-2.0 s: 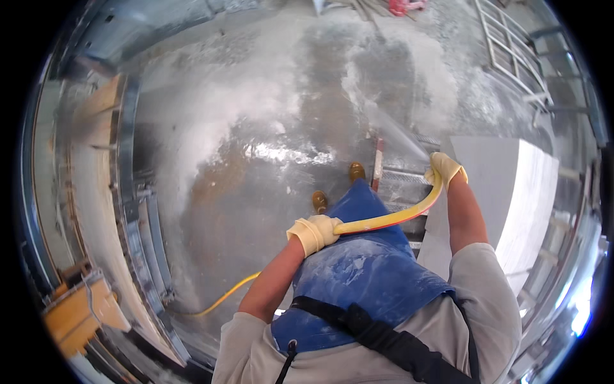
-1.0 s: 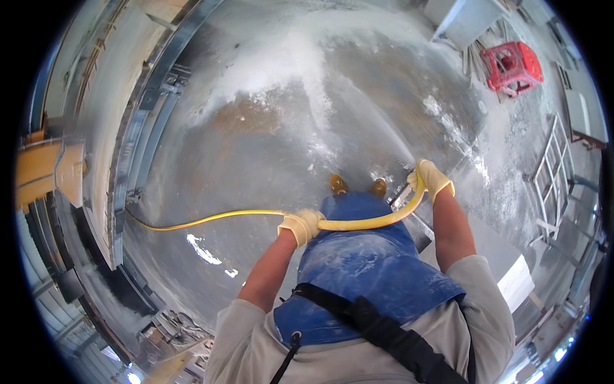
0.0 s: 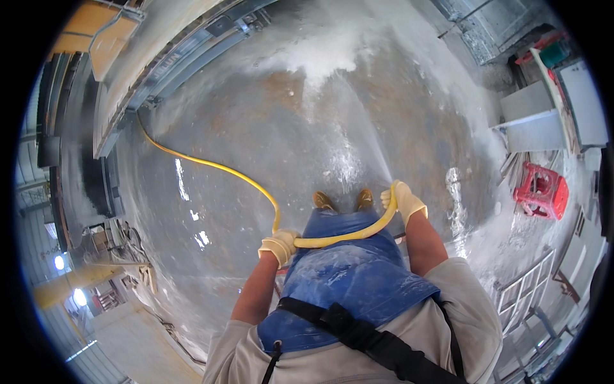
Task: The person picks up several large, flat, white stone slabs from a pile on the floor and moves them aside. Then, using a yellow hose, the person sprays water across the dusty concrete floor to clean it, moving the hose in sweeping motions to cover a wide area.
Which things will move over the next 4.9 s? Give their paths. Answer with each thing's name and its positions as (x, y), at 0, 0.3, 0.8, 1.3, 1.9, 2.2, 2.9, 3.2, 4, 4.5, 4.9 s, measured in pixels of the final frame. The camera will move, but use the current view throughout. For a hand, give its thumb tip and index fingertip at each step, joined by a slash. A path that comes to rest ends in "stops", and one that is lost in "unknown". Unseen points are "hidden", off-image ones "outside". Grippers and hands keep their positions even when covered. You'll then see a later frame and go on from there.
yellow water hose: (331, 240) (322, 230) (306, 219) (310, 211) (297, 199) (289, 189) (280, 181) (284, 180) (326, 175) (340, 150) (350, 107)
left hand: (295, 243)/(299, 240) (289, 237)/(292, 234) (271, 226)/(275, 225) (273, 219)/(275, 218) (265, 211)/(269, 209) (260, 201)/(262, 201) (250, 195)/(252, 195) (253, 196)/(255, 196) (292, 168)/(290, 170) (310, 143)/(310, 143) (299, 95)/(304, 96)
right hand: (395, 183)/(384, 194) (391, 176)/(380, 186) (381, 164)/(367, 174) (383, 159)/(370, 169) (355, 135)/(345, 147) (349, 125)/(339, 138) (346, 117)/(331, 128) (348, 116)/(335, 126) (412, 161)/(397, 165) (419, 130)/(403, 134) (418, 94)/(404, 96)

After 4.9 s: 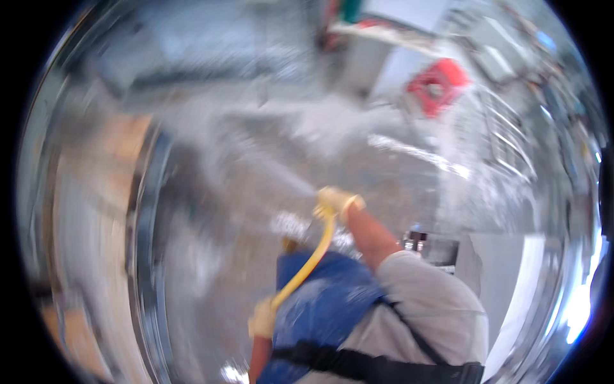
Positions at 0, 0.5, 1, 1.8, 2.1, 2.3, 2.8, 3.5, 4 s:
yellow water hose: (307, 269) (299, 241) (287, 217) (238, 185) (231, 177) (224, 172) (217, 155) (203, 147) (193, 141)
left hand: (275, 305)/(276, 299) (258, 269)/(256, 268) (260, 247)/(262, 245) (222, 217)/(225, 219) (214, 207)/(217, 209) (211, 201)/(214, 204) (201, 186)/(203, 188) (198, 181)/(199, 186) (183, 169)/(185, 173)
right hand: (321, 195)/(315, 207) (330, 186)/(331, 192) (302, 142)/(300, 158) (241, 120)/(242, 134) (233, 120)/(234, 132) (225, 121)/(226, 132) (214, 121)/(214, 127) (195, 109)/(195, 116) (186, 111)/(188, 118)

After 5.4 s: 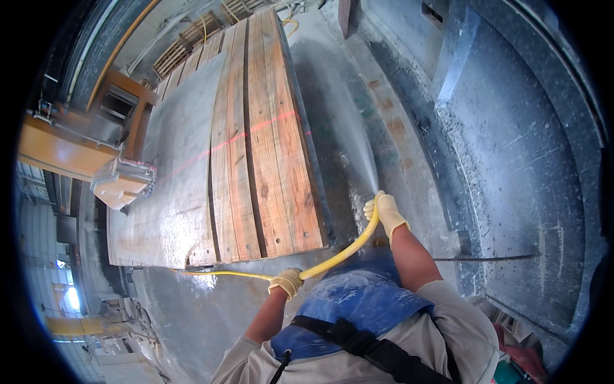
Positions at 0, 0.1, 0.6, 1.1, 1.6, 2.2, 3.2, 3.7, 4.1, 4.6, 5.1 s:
yellow water hose: (338, 258) (338, 257) (339, 253) (339, 250) (341, 257) (342, 262) (342, 272) (344, 275) (345, 271) (342, 260) (342, 252)
left hand: (303, 280)/(300, 277) (303, 279)/(301, 276) (305, 277)/(303, 274) (304, 275)/(302, 273) (306, 281)/(304, 279) (307, 284)/(306, 282) (307, 294)/(306, 291) (308, 297)/(307, 294) (310, 295)/(308, 293) (308, 283)/(306, 282) (308, 280)/(305, 280)
right hand: (380, 194)/(369, 205) (380, 192)/(370, 203) (378, 187)/(369, 197) (379, 184)/(369, 194) (382, 192)/(372, 203) (383, 197)/(373, 208) (387, 207)/(374, 215) (389, 212)/(376, 219) (388, 205)/(375, 214) (384, 189)/(369, 198) (382, 180)/(367, 189)

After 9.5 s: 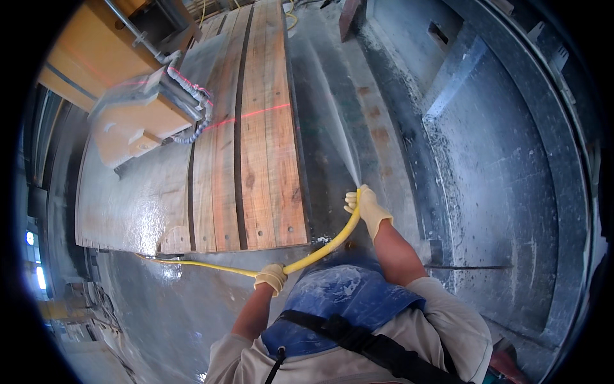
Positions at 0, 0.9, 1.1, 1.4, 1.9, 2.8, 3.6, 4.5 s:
yellow water hose: (321, 252) (320, 264) (319, 265) (325, 275) (322, 290) (252, 322) (234, 355) outside
left hand: (285, 274)/(283, 272) (285, 283)/(283, 279) (285, 284)/(283, 281) (290, 285)/(290, 285) (300, 307)/(301, 304) (244, 345)/(242, 340) (217, 372)/(217, 370) outside
right hand: (362, 187)/(350, 195) (363, 199)/(355, 206) (360, 198)/(351, 207) (374, 220)/(368, 224) (364, 238)/(361, 244) (253, 273)/(257, 275) (251, 311)/(253, 308) (288, 374)/(283, 374)

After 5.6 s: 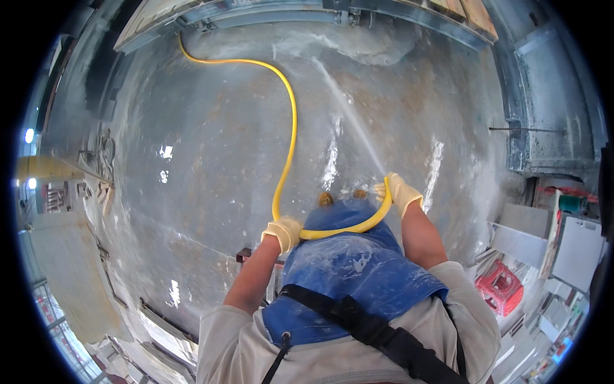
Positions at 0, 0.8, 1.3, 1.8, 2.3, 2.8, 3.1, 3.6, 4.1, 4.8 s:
yellow water hose: (328, 232) (334, 236) (338, 224) (342, 219) stops
left hand: (300, 234)/(298, 233) (304, 246)/(302, 245) (307, 236)/(304, 236) (317, 228)/(307, 225) (318, 223)/(311, 219) (318, 223)/(312, 220) (318, 225)/(312, 223) (320, 223)/(314, 220) stops
right hand: (387, 175)/(378, 185) (370, 159)/(362, 174) (383, 155)/(373, 168) (406, 173)/(392, 180) (415, 191)/(403, 193) (414, 181)/(401, 185) (411, 176)/(398, 182) (415, 193)/(401, 196) stops

